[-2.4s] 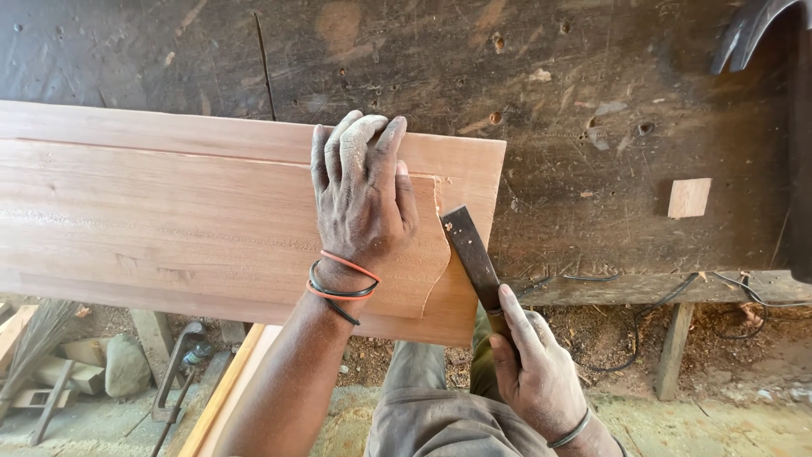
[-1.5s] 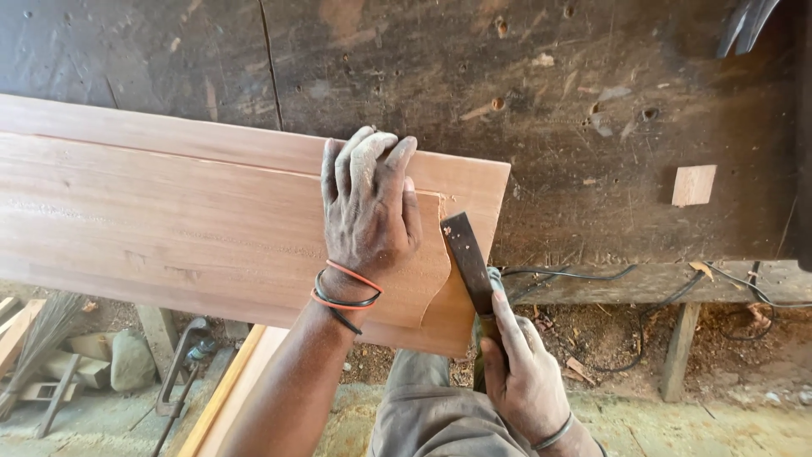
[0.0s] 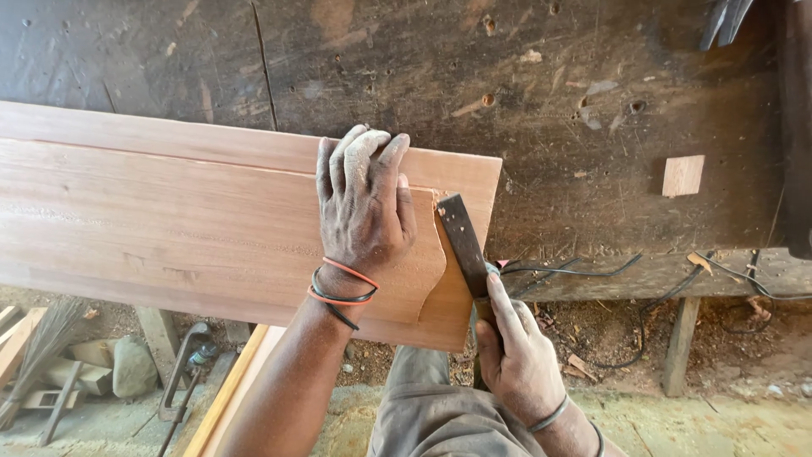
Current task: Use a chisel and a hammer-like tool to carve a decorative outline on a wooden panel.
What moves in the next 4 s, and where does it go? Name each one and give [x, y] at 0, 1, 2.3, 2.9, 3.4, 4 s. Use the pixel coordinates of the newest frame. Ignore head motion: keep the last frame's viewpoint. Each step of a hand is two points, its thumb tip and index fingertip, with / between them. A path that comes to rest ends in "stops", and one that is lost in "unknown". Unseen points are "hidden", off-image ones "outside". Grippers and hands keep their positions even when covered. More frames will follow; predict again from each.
right hand: [482, 328]/[497, 278] [484, 321]/[499, 272] [486, 320]/[498, 268] [486, 320]/[500, 267] [486, 321]/[500, 267] [487, 314]/[500, 260]

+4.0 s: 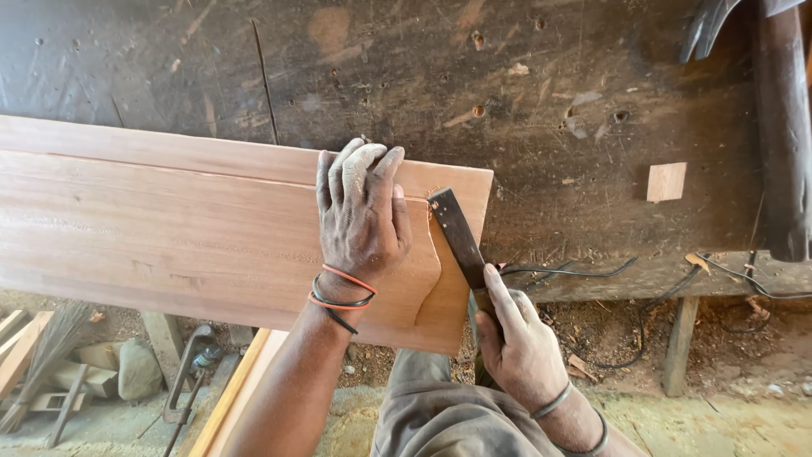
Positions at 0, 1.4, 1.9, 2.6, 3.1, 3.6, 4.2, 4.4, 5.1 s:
chisel with yellow wooden handle: [481, 291] [479, 298] [484, 316] [512, 302] [634, 402] outside [575, 126] [543, 112] [513, 112]
left hand: [395, 191]/[396, 150] [393, 191]/[395, 150] [393, 191]/[394, 151] [391, 189]/[392, 148] [381, 186]/[373, 149] [368, 212]/[344, 173] [375, 150]/[367, 112] [376, 147]/[368, 109] [379, 146]/[372, 105]
right hand: [482, 319]/[494, 267] [479, 325]/[491, 274] [483, 341]/[495, 292] [504, 332]/[524, 287] [629, 441]/[640, 365] outside [546, 198]/[501, 133] [523, 174]/[474, 121] [490, 167]/[458, 113]

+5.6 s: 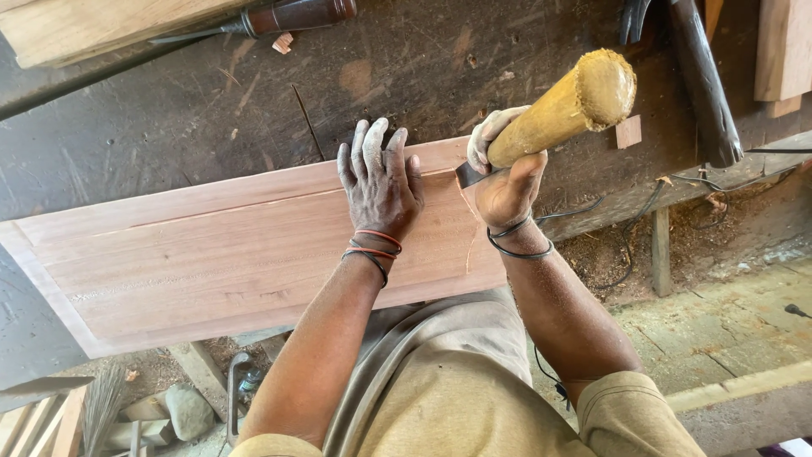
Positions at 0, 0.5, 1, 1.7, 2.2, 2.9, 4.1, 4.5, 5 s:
chisel with yellow wooden handle: [543, 123] [531, 116] [544, 126] [533, 126] [517, 147] [585, 112] [554, 78] [556, 83] [569, 79]
right hand: [538, 167]/[496, 128] [527, 167]/[481, 137] [530, 173]/[479, 156] [517, 177]/[473, 164] [511, 190]/[467, 175] [569, 161]/[501, 160] [555, 112]/[493, 117] [555, 128]/[496, 128] [557, 96]/[541, 79]

